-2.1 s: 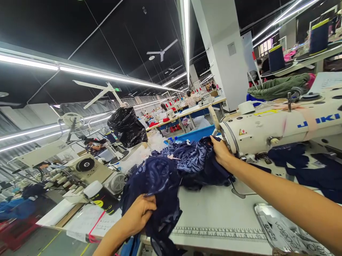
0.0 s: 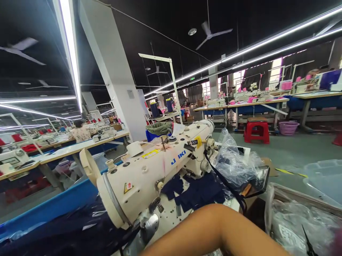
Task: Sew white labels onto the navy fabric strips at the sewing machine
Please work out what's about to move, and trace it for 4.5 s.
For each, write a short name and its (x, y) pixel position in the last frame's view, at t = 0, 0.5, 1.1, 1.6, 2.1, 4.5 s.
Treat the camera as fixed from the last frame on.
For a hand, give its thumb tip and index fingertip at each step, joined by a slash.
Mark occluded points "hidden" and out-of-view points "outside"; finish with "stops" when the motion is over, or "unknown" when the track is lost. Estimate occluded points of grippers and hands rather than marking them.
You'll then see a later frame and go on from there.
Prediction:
stack of navy fabric strips: (203, 192) (196, 198) (194, 204) (194, 206) (189, 204) (191, 187)

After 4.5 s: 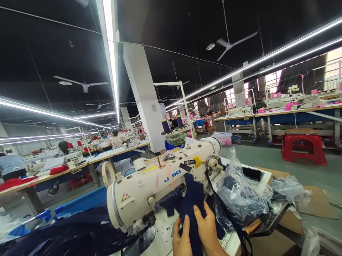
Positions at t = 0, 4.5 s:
large translucent plastic bag: (322, 243) outside
left hand: (184, 214)/(183, 215) (302, 219)/(295, 222)

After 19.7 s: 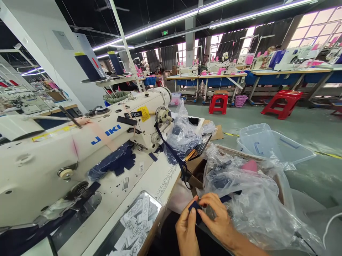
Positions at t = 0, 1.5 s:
single navy fabric strip: (196, 210) (186, 219)
black thread snips: (305, 241) (201, 225)
left hand: (194, 209)/(195, 202) (183, 211)/(188, 211)
right hand: (201, 208)/(200, 210) (189, 225)/(191, 234)

